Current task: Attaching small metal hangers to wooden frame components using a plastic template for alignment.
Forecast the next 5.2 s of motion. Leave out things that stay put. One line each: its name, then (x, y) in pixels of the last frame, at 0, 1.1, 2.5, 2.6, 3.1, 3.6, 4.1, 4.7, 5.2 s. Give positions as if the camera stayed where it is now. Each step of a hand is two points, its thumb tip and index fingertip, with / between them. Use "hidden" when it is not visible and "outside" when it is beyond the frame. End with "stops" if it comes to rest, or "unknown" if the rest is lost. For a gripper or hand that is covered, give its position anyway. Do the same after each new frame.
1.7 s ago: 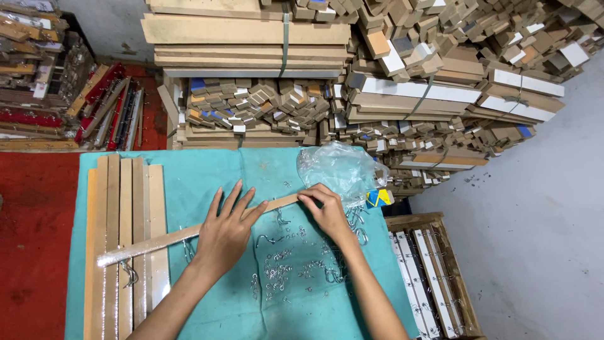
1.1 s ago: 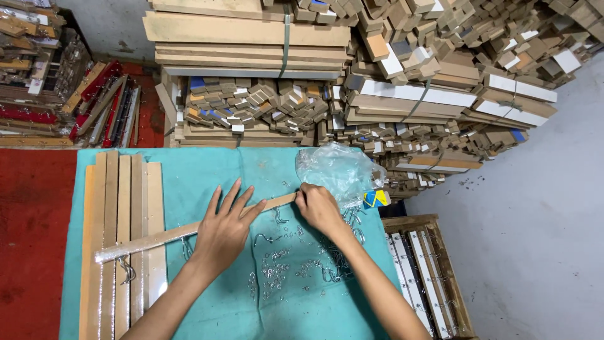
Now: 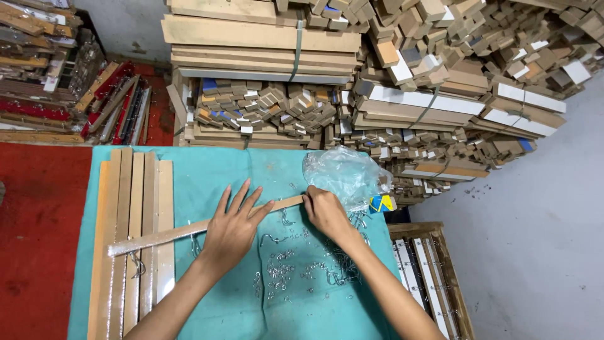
right hand: (305, 200)/(310, 204) (307, 199)/(310, 201) (306, 199)/(309, 199) (309, 199)/(310, 199) (304, 200)/(308, 205) (307, 194)/(309, 198) (312, 205)/(312, 206) (306, 193)/(305, 191) (313, 203)/(306, 200)

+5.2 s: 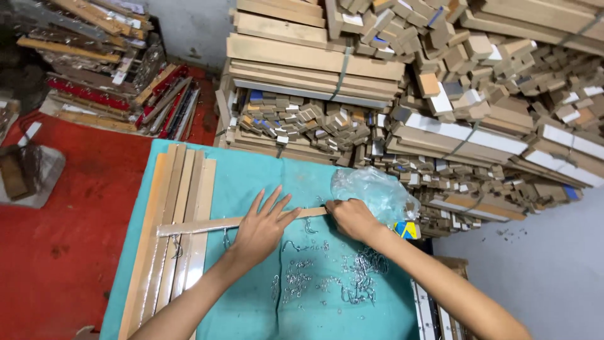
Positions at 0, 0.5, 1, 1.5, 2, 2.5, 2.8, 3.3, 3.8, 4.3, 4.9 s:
wooden strip with metal hooks: (247, 221) (249, 220) (248, 223) (244, 223) (246, 224) (245, 222) (246, 223) (256, 226) (276, 219) (315, 218) (314, 223)
left hand: (282, 225)/(299, 210) (284, 223)/(298, 211) (281, 228)/(295, 214) (281, 231)/(297, 214) (282, 226)/(296, 207) (284, 225)/(303, 201) (282, 226)/(301, 201) (269, 220)/(272, 207) (262, 233)/(257, 219) (275, 242)/(267, 232) (255, 252)/(256, 239)
right hand: (338, 217)/(332, 213) (324, 212)/(331, 218) (328, 209)/(327, 217) (331, 208)/(327, 215) (330, 214)/(334, 213) (329, 211)/(335, 214) (329, 211)/(334, 214) (295, 234)/(292, 215) (309, 209)/(308, 206) (342, 216)/(339, 206) (344, 244)/(344, 238)

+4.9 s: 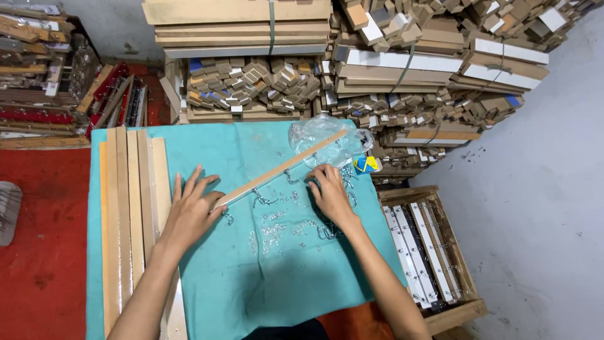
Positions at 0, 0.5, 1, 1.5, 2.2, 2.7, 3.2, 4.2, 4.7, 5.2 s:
small metal screw eye: hidden (297, 194) (297, 191) (289, 190) (245, 182) (241, 184) stops
left hand: (225, 209)/(223, 198) (226, 207)/(220, 199) (227, 205)/(223, 197) (226, 204)/(221, 197) (235, 206)/(244, 187) (227, 203)/(228, 190) (228, 202)/(229, 190) (228, 202)/(229, 191) (228, 202)/(229, 191) (228, 202)/(223, 186)
right hand: (310, 186)/(308, 180) (302, 199)/(301, 197) (300, 195)/(301, 194) (290, 193)/(288, 190) (248, 184)/(245, 181) (242, 185)/(241, 183) (242, 188)/(244, 189) (242, 187)/(240, 186) (240, 187)/(244, 187) (240, 186)/(234, 186)

